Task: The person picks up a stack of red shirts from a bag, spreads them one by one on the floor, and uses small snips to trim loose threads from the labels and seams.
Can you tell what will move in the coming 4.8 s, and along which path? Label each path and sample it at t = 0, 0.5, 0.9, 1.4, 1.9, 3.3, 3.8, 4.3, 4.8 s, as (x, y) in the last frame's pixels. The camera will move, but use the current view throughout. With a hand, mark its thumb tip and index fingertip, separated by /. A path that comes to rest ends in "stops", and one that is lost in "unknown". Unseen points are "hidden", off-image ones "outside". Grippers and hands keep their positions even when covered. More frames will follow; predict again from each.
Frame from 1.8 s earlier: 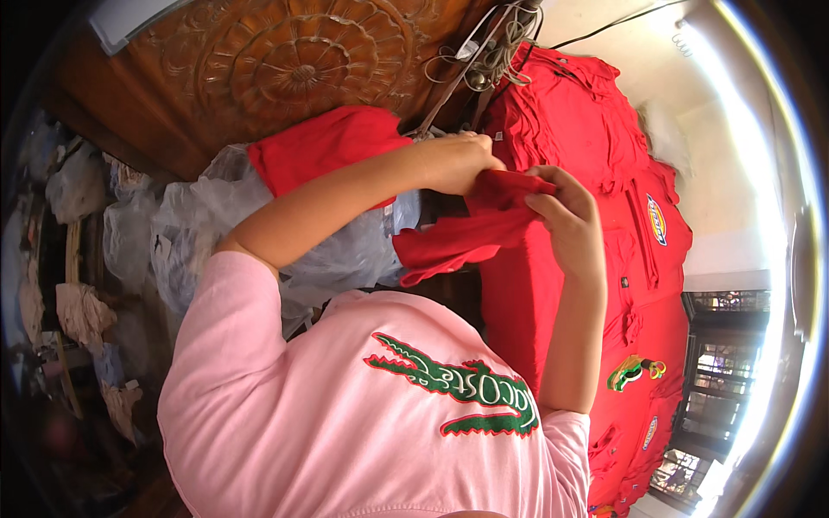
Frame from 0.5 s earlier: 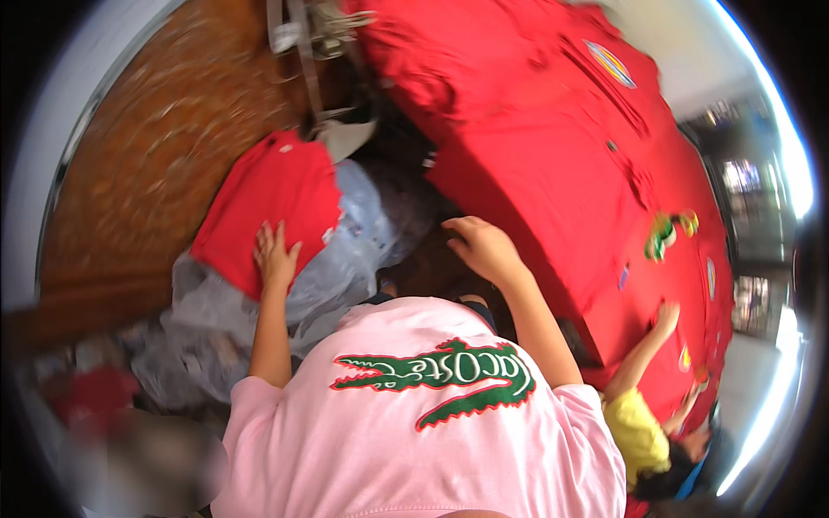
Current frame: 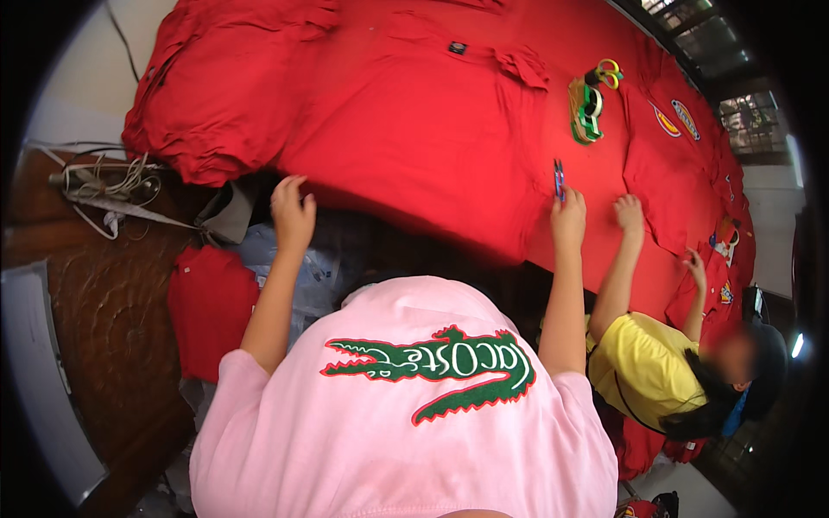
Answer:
red T-shirt: (427, 142) (427, 142) (427, 142) (445, 149) (433, 150) (428, 160) stops
small blue thread snips: (560, 179) (572, 190) (447, 126) (585, 97) (497, 64) (590, 142) (544, 197) (524, 190) (498, 192)
left hand: (310, 196)/(303, 178) (410, 144)/(410, 110) (432, 75)/(434, 47) (435, 51)/(438, 39) (467, 43)/(464, 42) (355, 39)/(358, 36) (319, 123)/(315, 104) (324, 116)/(317, 110) (349, 143)/(346, 133)
right hand: (558, 197)/(565, 187) (570, 192)/(572, 186) (448, 133)/(437, 113) (572, 84)/(570, 80) (490, 63)/(494, 68) (581, 143)/(585, 144) (533, 197)/(542, 192) (512, 185)/(526, 171) (490, 193)/(491, 178)

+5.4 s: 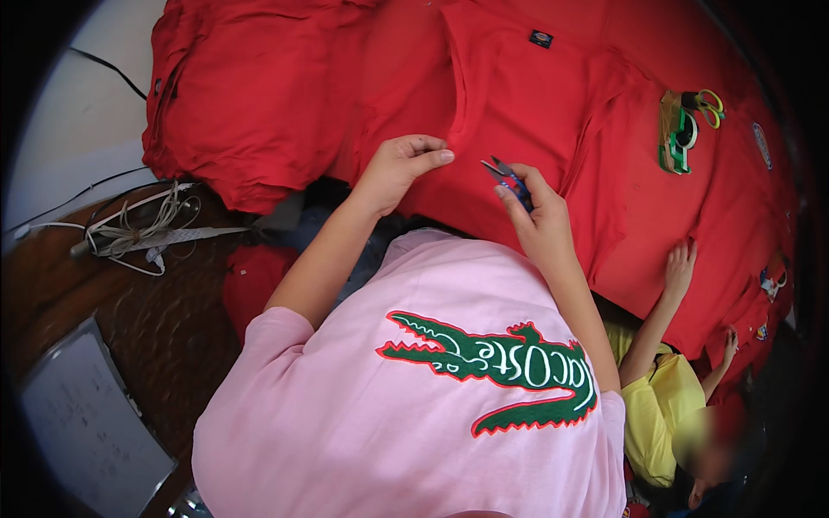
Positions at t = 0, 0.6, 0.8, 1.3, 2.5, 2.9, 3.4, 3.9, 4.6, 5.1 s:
red T-shirt: (512, 136) (513, 133) (518, 131) (503, 138) (526, 152) (518, 147) (516, 148) (516, 154) stops
small blue thread snips: (510, 181) (482, 173) (504, 166) (583, 213) (594, 262) (606, 243) (601, 244) (609, 254) (615, 253) (613, 248)
left hand: (446, 156)/(449, 148) (453, 166)/(460, 157) (449, 162)/(454, 153) (536, 209)/(541, 196) (583, 206)/(583, 199) (581, 212)/(580, 197) (583, 215)/(581, 199) (583, 216)/(585, 203) stops
right hand: (505, 190)/(513, 173) (476, 179)/(480, 173) (499, 172)/(499, 171) (572, 212)/(569, 191) (597, 246)/(601, 233) (598, 243)/(608, 231) (593, 240)/(600, 233) (598, 248)/(613, 237) (604, 250)/(615, 239) (604, 241)/(612, 236)

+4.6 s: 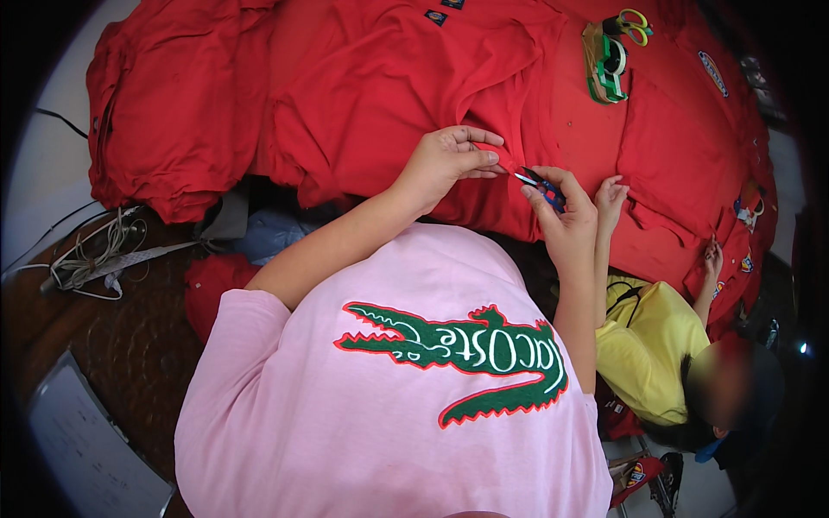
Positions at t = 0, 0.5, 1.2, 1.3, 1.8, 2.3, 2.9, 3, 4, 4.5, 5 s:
red T-shirt: (404, 110) (403, 110) (392, 104) (385, 104) (389, 113) (390, 87) (398, 102) (400, 102) (413, 105) (403, 105) (402, 89)
small blue thread snips: (541, 188) (537, 183) (530, 182) (542, 171) (486, 99) (415, 109) (450, 135) (451, 126) (471, 105) (430, 123) (424, 122)
left hand: (493, 152)/(498, 141) (493, 153)/(499, 143) (479, 153)/(485, 140) (479, 146)/(487, 136) (298, 102)/(292, 92) (356, 118)/(342, 107) (350, 117)/(345, 118) (354, 116)/(350, 118) (385, 120)/(380, 125) (370, 118)/(366, 123) (390, 122)/(383, 125)
right hand: (528, 187)/(539, 173) (524, 177)/(533, 171) (508, 177)/(512, 169) (526, 164)/(531, 153) (481, 96)/(463, 83) (388, 123)/(391, 115) (432, 119)/(428, 100) (430, 120)/(430, 98) (453, 96)/(463, 85) (410, 139)/(417, 152) (404, 125)/(425, 122)

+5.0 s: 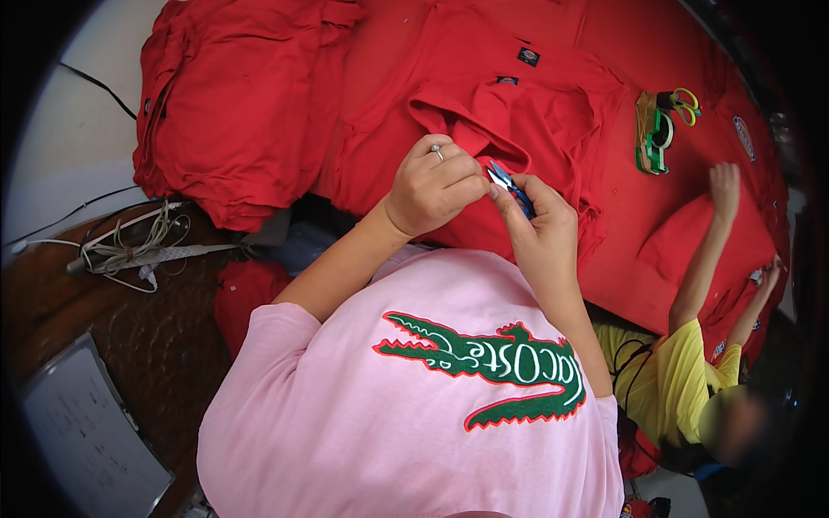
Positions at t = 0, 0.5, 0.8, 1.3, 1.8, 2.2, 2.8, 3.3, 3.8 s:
red T-shirt: (492, 153) (495, 160) (493, 169) (480, 169) (474, 165) (494, 116) stops
small blue thread snips: (512, 190) (547, 165) (568, 162) (600, 228) (650, 187) (693, 147) (572, 275) (607, 283) (609, 286)
left hand: (481, 184)/(476, 187) (476, 178)/(472, 184) (462, 172)/(459, 177) (368, 154)/(368, 153) (156, 55)/(186, 35) outside (346, 150)/(334, 121) (333, 127)/(337, 118) (344, 132)/(343, 112)
right hand: (495, 191)/(510, 190) (525, 166)/(537, 156) (541, 165)/(530, 160) (589, 216)/(598, 209) (751, 246)/(752, 243) (678, 129)/(676, 121) (573, 273)/(579, 246) (609, 279)/(608, 265) (607, 283)/(609, 270)

